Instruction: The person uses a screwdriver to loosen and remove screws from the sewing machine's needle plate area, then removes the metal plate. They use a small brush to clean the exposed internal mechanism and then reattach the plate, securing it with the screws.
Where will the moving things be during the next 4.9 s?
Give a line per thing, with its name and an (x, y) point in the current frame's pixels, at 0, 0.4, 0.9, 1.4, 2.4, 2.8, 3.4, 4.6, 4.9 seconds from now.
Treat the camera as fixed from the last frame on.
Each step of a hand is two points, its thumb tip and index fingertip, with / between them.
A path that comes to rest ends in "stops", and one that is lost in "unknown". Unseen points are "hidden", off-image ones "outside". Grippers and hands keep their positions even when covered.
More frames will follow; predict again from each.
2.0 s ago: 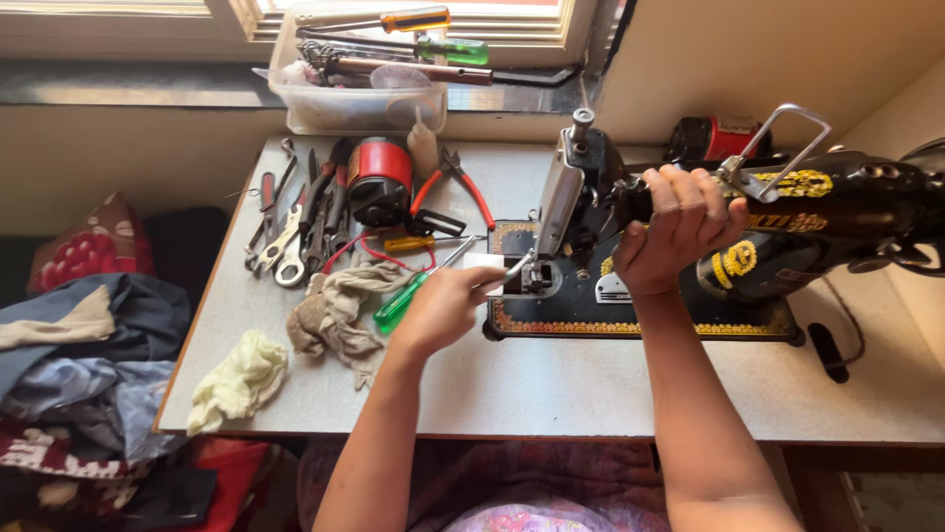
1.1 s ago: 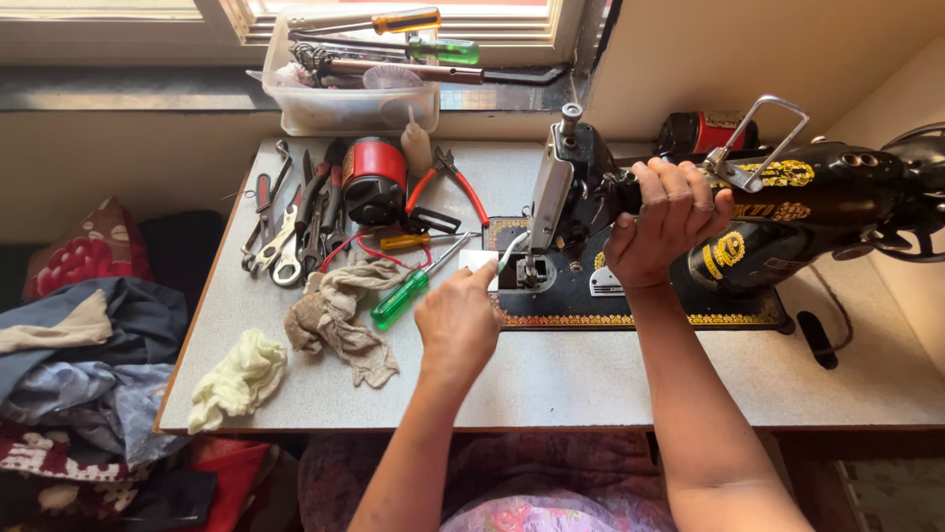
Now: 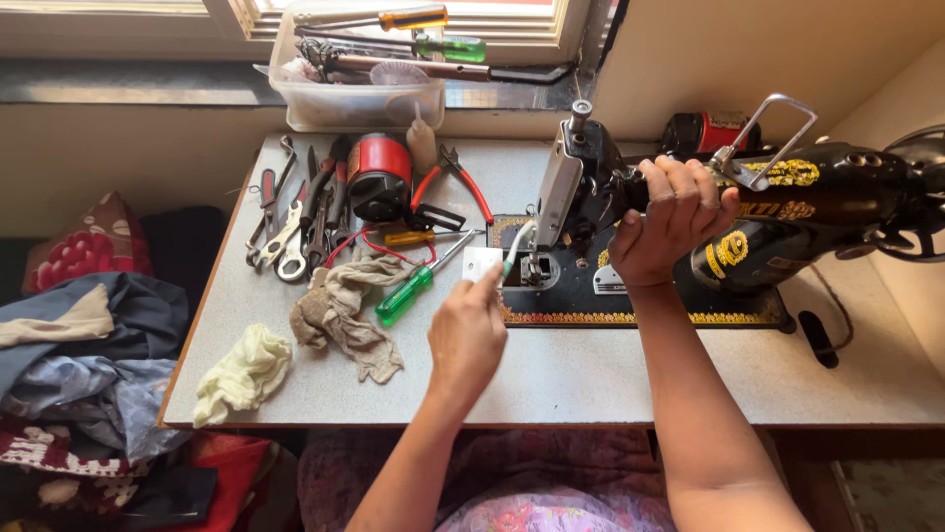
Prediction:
green and white toothbrush: (508, 265) (500, 290) (505, 288) (488, 302) (519, 288) (530, 301) (513, 294) (483, 306) (513, 311)
left hand: (493, 301)/(500, 273) (483, 315)/(493, 294) (501, 305)/(517, 276) (468, 329)/(485, 303) (518, 299)/(520, 287) (529, 319)/(522, 304) (496, 322)/(504, 290) (475, 329)/(479, 311) (501, 330)/(505, 310)

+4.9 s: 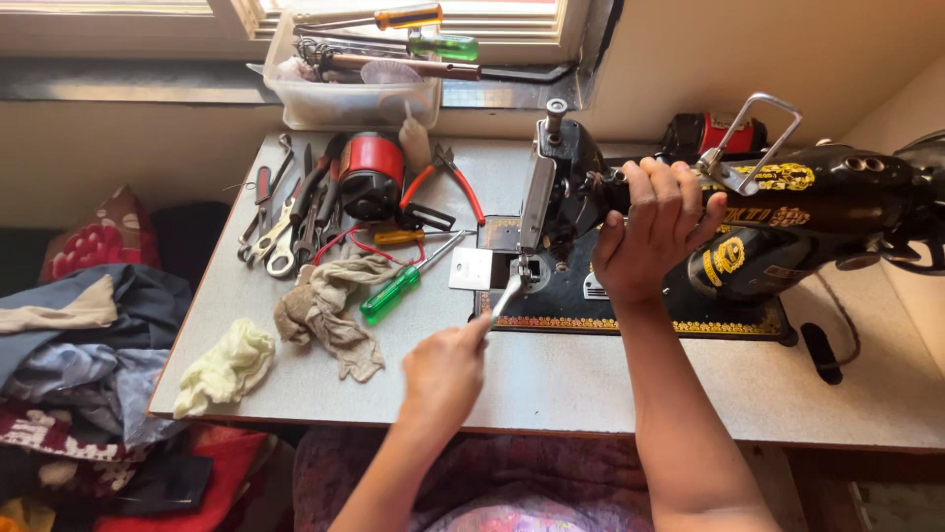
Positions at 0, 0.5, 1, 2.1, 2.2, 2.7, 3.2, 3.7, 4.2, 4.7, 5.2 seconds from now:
green and white toothbrush: (495, 312) (465, 290) (486, 248) (572, 332) (587, 330) (606, 268) (562, 277) (558, 268) (556, 282) (565, 263) (559, 255)
left hand: (481, 330)/(487, 310) (453, 303)/(460, 294) (464, 254)/(480, 246) (559, 355)/(563, 347) (572, 342)/(570, 337) (473, 265)/(478, 261) (494, 240)/(500, 235) (493, 241)/(498, 237) (492, 242)/(498, 238) (484, 239)/(489, 234) (486, 238)/(491, 233)
right hand: (621, 207)/(632, 164) (618, 206)/(632, 164) (615, 208)/(629, 162) (570, 349)/(547, 340) (592, 336)/(571, 327) (604, 283)/(603, 273) (579, 289)/(577, 289) (556, 264)/(563, 275) (571, 284)/(558, 279) (560, 270)/(560, 274) (592, 247)/(581, 256)

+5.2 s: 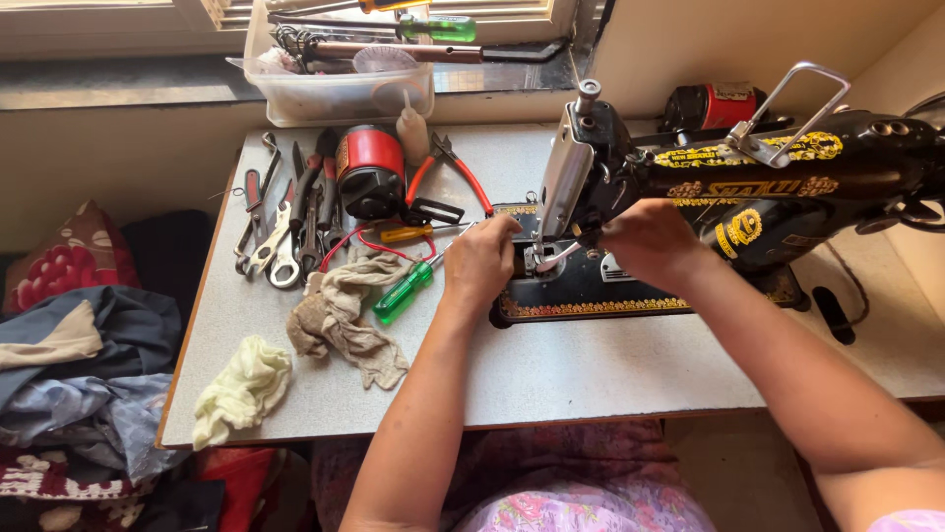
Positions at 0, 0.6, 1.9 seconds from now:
green and white toothbrush: (585, 244) (585, 228) (668, 282)
left hand: (510, 233)/(515, 228) (506, 236)/(513, 230) (609, 293)/(609, 292)
right hand: (620, 233)/(608, 243) (622, 224)/(603, 221) (681, 314)/(665, 283)

